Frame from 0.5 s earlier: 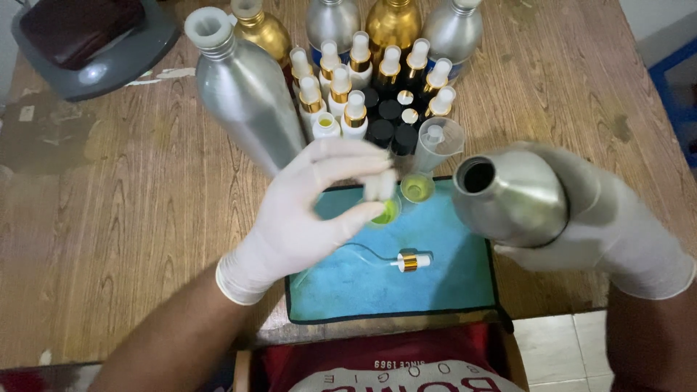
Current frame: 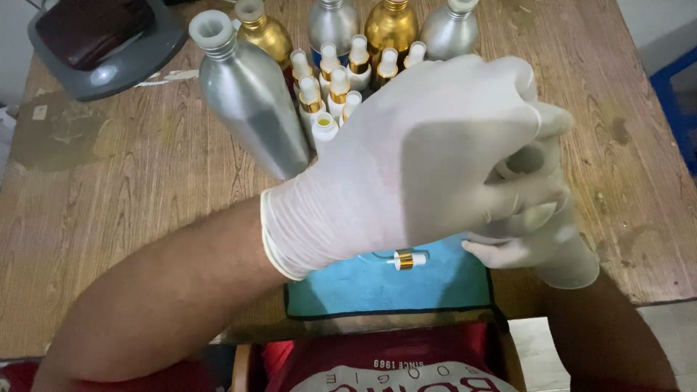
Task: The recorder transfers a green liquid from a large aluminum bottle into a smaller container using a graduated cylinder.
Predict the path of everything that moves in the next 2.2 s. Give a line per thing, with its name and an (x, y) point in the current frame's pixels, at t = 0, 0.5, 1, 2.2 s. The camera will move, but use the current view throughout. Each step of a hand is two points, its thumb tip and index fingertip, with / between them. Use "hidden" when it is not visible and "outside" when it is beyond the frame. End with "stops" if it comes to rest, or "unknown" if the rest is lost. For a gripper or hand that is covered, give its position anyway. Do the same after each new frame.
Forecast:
large aluminum bottle: (518, 210) (518, 209) (517, 208) (517, 195)
translucent white plastic stopper: (526, 161) (530, 161) (534, 161) (538, 153)
left hand: (552, 189)/(550, 145) (536, 192)/(580, 136) (542, 173)/(593, 116) (551, 178)/(595, 108)
right hand: (470, 244)/(476, 183) (459, 240)/(464, 196) (463, 240)/(459, 219) (463, 241)/(471, 176)

